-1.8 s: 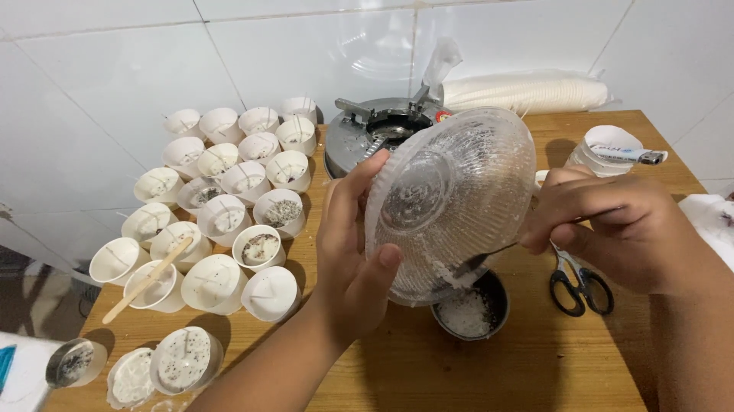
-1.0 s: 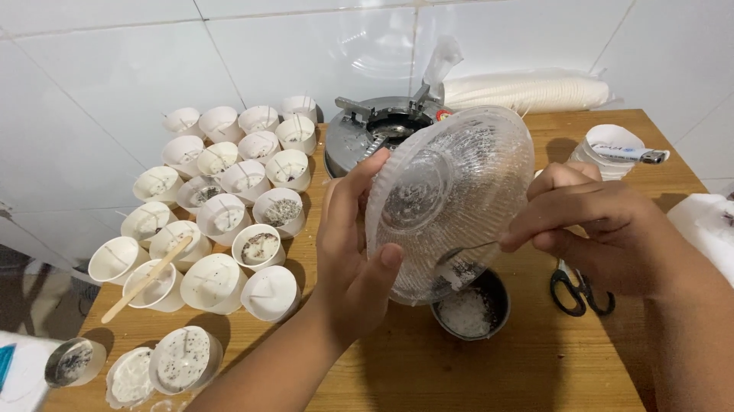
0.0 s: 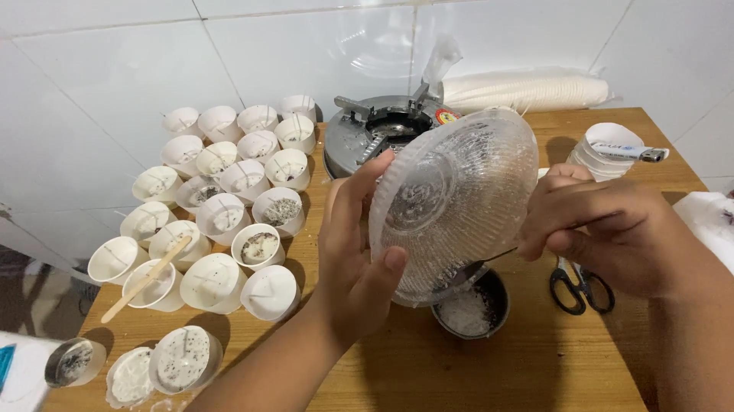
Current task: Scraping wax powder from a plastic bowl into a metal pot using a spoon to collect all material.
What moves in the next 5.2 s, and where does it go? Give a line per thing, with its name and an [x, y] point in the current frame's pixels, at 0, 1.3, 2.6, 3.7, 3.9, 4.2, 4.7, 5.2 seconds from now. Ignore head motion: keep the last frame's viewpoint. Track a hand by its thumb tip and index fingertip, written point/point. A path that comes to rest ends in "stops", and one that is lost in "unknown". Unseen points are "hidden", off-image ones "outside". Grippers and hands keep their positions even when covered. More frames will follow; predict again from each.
clear ribbed plastic bowl: [452, 207] [446, 201] [445, 201] [438, 204] [445, 209] [438, 215] [435, 220] [435, 229]
metal spoon: [528, 245] [528, 234] [530, 237] [488, 245] [509, 234] [505, 247] [499, 246] [479, 274]
left hand: [395, 248]/[386, 163] [387, 245]/[375, 158] [388, 242]/[376, 158] [387, 240]/[373, 155] [386, 249]/[380, 157] [377, 262]/[377, 157] [367, 261]/[378, 152] [374, 270]/[392, 160]
right hand: [548, 243]/[528, 251] [554, 228]/[530, 242] [554, 226]/[546, 246] [499, 274]/[494, 264] [538, 266]/[515, 257] [502, 307]/[500, 275] [517, 303]/[505, 275] [484, 327]/[488, 299]

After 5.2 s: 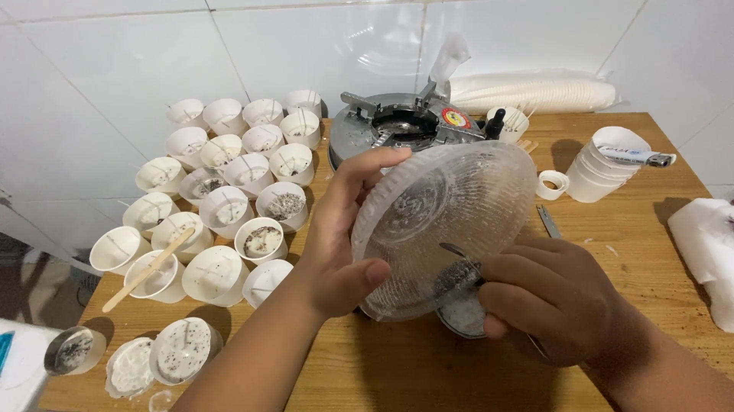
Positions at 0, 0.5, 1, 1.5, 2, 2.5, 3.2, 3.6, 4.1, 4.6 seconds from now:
clear ribbed plastic bowl: [444, 229] [444, 228] [443, 225] [448, 233] [445, 227] [446, 228] [447, 231] [444, 228] [434, 207] [404, 174]
metal spoon: [484, 275] [510, 246] [472, 297] [497, 271] [465, 298] [494, 265] [513, 255] [497, 261] [508, 249] [617, 160]
left hand: [383, 268]/[401, 158] [383, 267]/[402, 158] [385, 262]/[399, 156] [386, 272]/[406, 163] [385, 265]/[399, 157] [386, 266]/[400, 159] [389, 269]/[404, 162] [383, 267]/[395, 159] [365, 245]/[382, 147] [338, 193]/[332, 122]
right hand: [488, 328]/[493, 300] [519, 298]/[506, 270] [474, 360]/[476, 319] [503, 325]/[503, 294] [465, 371]/[480, 332] [512, 305]/[505, 288] [565, 288]/[526, 275] [514, 307]/[503, 281] [575, 270]/[525, 272] [675, 147]/[639, 153]

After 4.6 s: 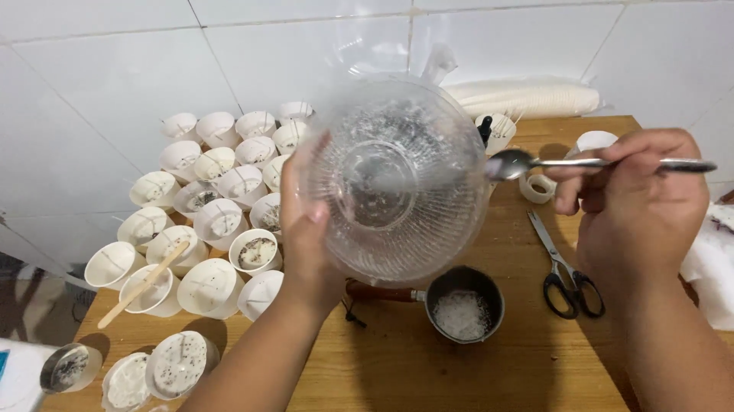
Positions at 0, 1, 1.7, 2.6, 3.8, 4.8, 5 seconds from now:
clear ribbed plastic bowl: [392, 183] [421, 214] [421, 214] [505, 193] [589, 237] [517, 293] [495, 288]
metal spoon: [596, 164] [536, 224] [529, 221] [550, 172] [612, 210] [535, 248] [516, 245]
small metal pot with wooden handle: [463, 304] [463, 304] [463, 304] [463, 304] [429, 233] [432, 189] [436, 194]
left hand: [327, 204]/[321, 133] [352, 203]/[369, 159] [349, 200]/[368, 159] [341, 202]/[413, 172] [353, 264]/[364, 260] [361, 224]/[366, 211] [365, 231]/[372, 216]
right hand: [649, 151]/[617, 156] [534, 234]/[510, 235] [538, 235]/[517, 235] [557, 153]/[527, 173] [608, 184]/[621, 235] [528, 240]/[519, 261] [519, 248]/[499, 244]

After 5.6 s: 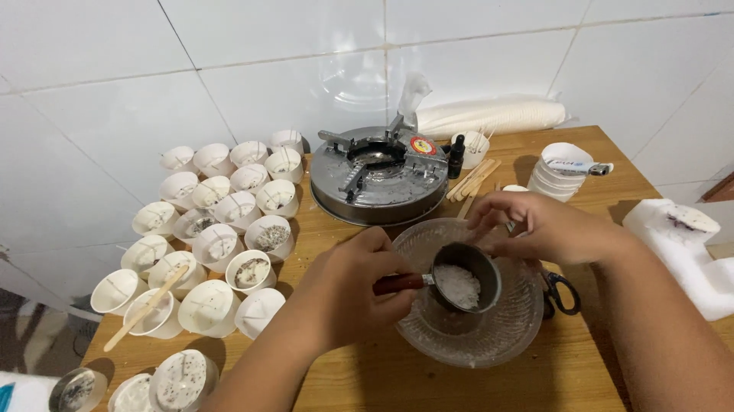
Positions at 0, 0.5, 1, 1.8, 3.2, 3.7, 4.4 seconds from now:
small metal pot with wooden handle: [463, 279] [468, 297] stops
round metal portable stove: [378, 172] [378, 172] [378, 172] [378, 172] [378, 172] [403, 175] [375, 139]
left hand: [408, 291]/[410, 289] [423, 315]/[413, 283] [354, 233]/[354, 195] [344, 227]/[342, 197] [348, 201]/[338, 188] [382, 180]/[364, 180] [348, 150]/[334, 160]
right hand: [483, 251]/[470, 233] [485, 248]/[462, 230] [512, 194]/[508, 191] [334, 184]/[362, 155] [535, 215]/[540, 238] [506, 233]/[504, 253] [494, 239]/[503, 256]

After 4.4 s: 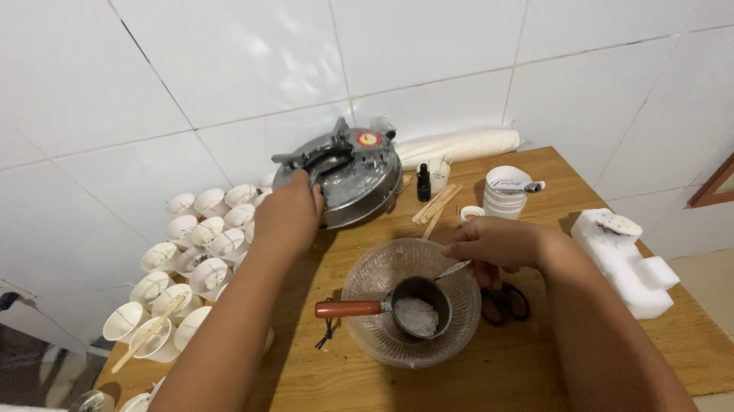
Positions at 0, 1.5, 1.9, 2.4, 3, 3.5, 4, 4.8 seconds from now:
clear ribbed plastic bowl: [412, 302] [484, 333] [482, 344] [482, 346] [492, 345] [494, 346] [500, 341] [500, 341]
round metal portable stove: [337, 175] [362, 238] [365, 249] stops
left hand: [316, 186]/[306, 195] [337, 259]/[324, 259] [340, 272]/[325, 273] [347, 234]/[334, 243] [344, 271]/[352, 250] [330, 244]/[345, 245] [377, 298]/[345, 212] [381, 299]/[335, 210]
right hand: [451, 255]/[462, 270] [491, 279]/[481, 276] [486, 287]/[479, 286] [484, 283]/[474, 283] [489, 279]/[481, 285] [485, 286]/[473, 287] [440, 223]/[458, 223] [415, 207]/[406, 209]

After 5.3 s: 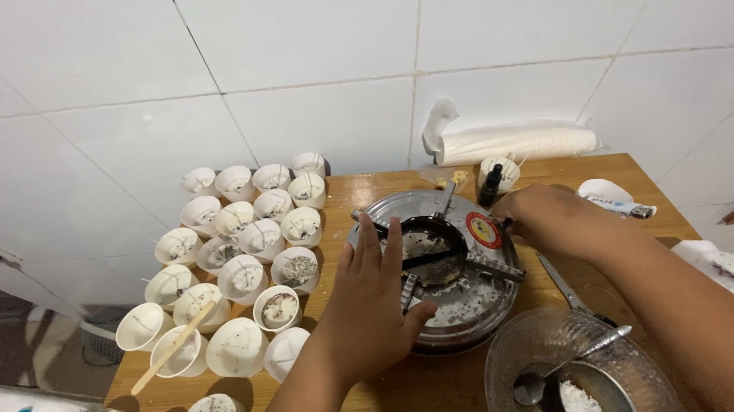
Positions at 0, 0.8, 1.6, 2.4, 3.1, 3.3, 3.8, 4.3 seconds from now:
round metal portable stove: [434, 268] [434, 267] [430, 263] [431, 252] [432, 235] [425, 245] [426, 261] [426, 261]
left hand: [435, 302]/[396, 221] [438, 296]/[389, 223] [432, 289]/[382, 220] [383, 244]/[338, 212] [385, 233]/[360, 201] [372, 235]/[353, 207] [390, 245]/[339, 218] [439, 276]/[371, 208]
right hand: [519, 232]/[504, 240] [523, 237]/[513, 239] [516, 244]/[532, 243] [487, 282]/[486, 212] [489, 273]/[490, 203] [485, 268]/[484, 226] [482, 270]/[483, 247] [483, 275]/[474, 229]

